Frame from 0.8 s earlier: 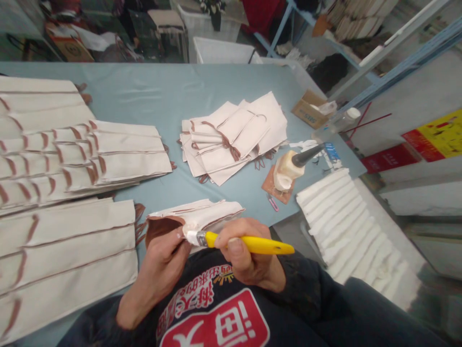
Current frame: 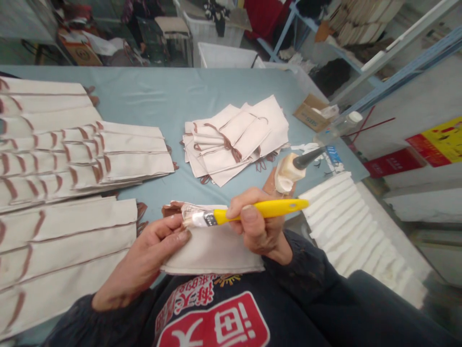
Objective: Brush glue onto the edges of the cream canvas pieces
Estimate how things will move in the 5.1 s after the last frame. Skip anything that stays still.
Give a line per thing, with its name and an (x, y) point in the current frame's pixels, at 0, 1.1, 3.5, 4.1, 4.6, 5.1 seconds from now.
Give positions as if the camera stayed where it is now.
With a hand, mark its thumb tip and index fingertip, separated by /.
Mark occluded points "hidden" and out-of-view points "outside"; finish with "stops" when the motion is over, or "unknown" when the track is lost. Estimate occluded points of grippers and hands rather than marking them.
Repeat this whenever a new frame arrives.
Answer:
yellow-handled glue brush: (245, 212) (234, 180) (243, 242) (237, 204) (235, 199) (244, 184)
cream canvas piece with brown lining: (211, 243) (211, 223) (202, 213) (208, 229) (211, 228) (210, 224)
left hand: (196, 236)/(202, 227) (179, 209)/(195, 217) (188, 238)/(191, 257) (197, 234)/(190, 241) (192, 227)/(183, 235) (181, 223)/(177, 232)
right hand: (240, 203)/(225, 209) (229, 176)/(220, 182) (237, 231)/(224, 242) (239, 189)/(226, 203) (233, 199)/(223, 205) (246, 178)/(233, 184)

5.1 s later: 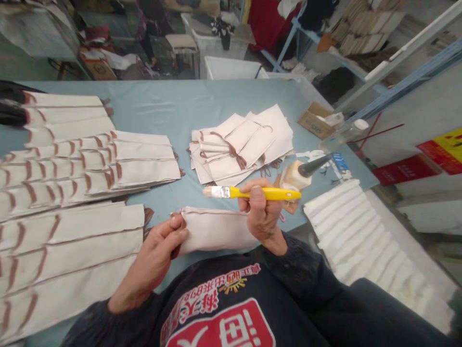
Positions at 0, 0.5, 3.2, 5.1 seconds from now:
yellow-handled glue brush: (251, 193) (236, 210) (250, 164) (339, 200)
cream canvas piece with brown lining: (217, 231) (189, 230) (127, 137) (135, 139)
cream canvas piece with brown lining: (252, 141) (252, 141) (252, 141) (241, 155)
left hand: (189, 230)/(185, 239) (185, 242)/(190, 259) (116, 125)/(120, 132) (232, 178)/(227, 184)
right hand: (254, 187)/(241, 193) (234, 210)/(225, 209) (252, 159)/(245, 164) (324, 192)/(319, 182)

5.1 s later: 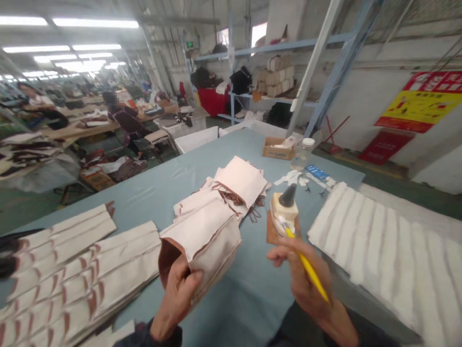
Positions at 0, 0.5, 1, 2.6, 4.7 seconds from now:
yellow-handled glue brush: (302, 258) (214, 286) (237, 308) outside outside
cream canvas piece with brown lining: (202, 241) outside outside outside (200, 325)
left hand: (203, 267)/(203, 272) outside unknown
right hand: (286, 252)/(277, 243) (201, 314)/(201, 306) (224, 339)/(226, 344) outside outside

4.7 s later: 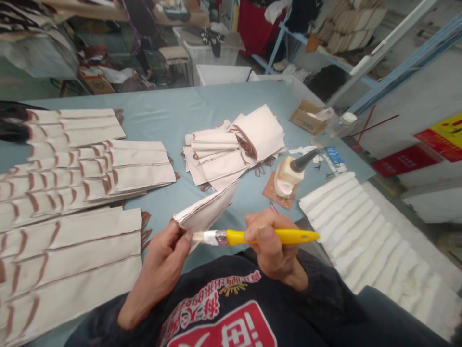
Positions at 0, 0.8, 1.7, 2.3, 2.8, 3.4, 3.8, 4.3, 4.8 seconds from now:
yellow-handled glue brush: (254, 237) (227, 215) (234, 185) (256, 233) (246, 244) (246, 248) (246, 225) (252, 204) (243, 205)
cream canvas piece with brown lining: (206, 212) (202, 241) (222, 229) (199, 235) (201, 219) (200, 218) (204, 219) (211, 225) (210, 222)
left hand: (190, 232)/(192, 239) (196, 239)/(203, 226) (203, 247)/(209, 250) (199, 244)/(205, 252) (199, 241)/(204, 247) (197, 238)/(202, 246) (198, 238)/(208, 240) (202, 231)/(208, 228) (207, 227)/(214, 218)
right hand: (259, 228)/(246, 244) (229, 207)/(220, 218) (237, 173)/(231, 183) (258, 220)/(246, 230) (237, 243)/(226, 256) (236, 251)/(225, 264) (257, 204)/(246, 224) (266, 185)/(253, 205) unknown

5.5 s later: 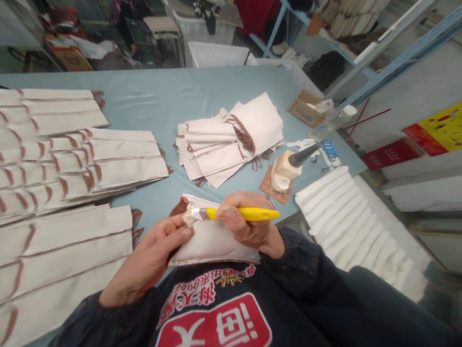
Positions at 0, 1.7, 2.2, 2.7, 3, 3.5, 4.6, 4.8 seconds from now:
yellow-handled glue brush: (232, 214) (294, 181) (297, 183) (299, 185) (292, 199) (286, 199) (228, 202) (233, 188)
cream canvas piece with brown lining: (213, 239) hidden hidden (210, 213) (223, 210) (209, 206) (208, 231) (211, 229)
right hand: (226, 201)/(221, 215) (294, 175)/(293, 177) unknown

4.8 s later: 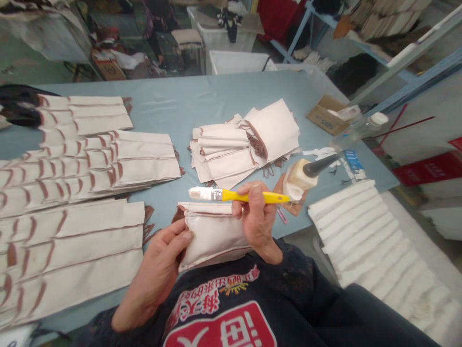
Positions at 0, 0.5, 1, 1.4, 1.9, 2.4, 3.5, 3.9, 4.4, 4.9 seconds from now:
yellow-handled glue brush: (238, 196) (246, 179) (266, 196) (257, 211) (249, 198) (256, 206) (251, 181) (272, 208) (254, 229) hidden
cream canvas piece with brown lining: (214, 234) (215, 223) (215, 222) (208, 228) (211, 220) (220, 235) (229, 223) (215, 229) (220, 217) (217, 214)
left hand: (201, 233)/(206, 221) (194, 229)/(200, 228) (201, 241)/(205, 253) (203, 232)/(205, 244) (203, 221)/(205, 227) (209, 236)/(211, 225) (216, 244)/(218, 259) (208, 239)/(220, 249) (203, 233)/(207, 249) (205, 231)/(209, 249)
right hand: (249, 188)/(233, 197) (243, 176)/(236, 178) (273, 185)/(256, 195) (263, 199)/(247, 218) (265, 179)/(250, 199) (256, 196)/(240, 207) (250, 174)/(243, 179) (283, 192)/(265, 206) (263, 217)/(245, 229) unknown

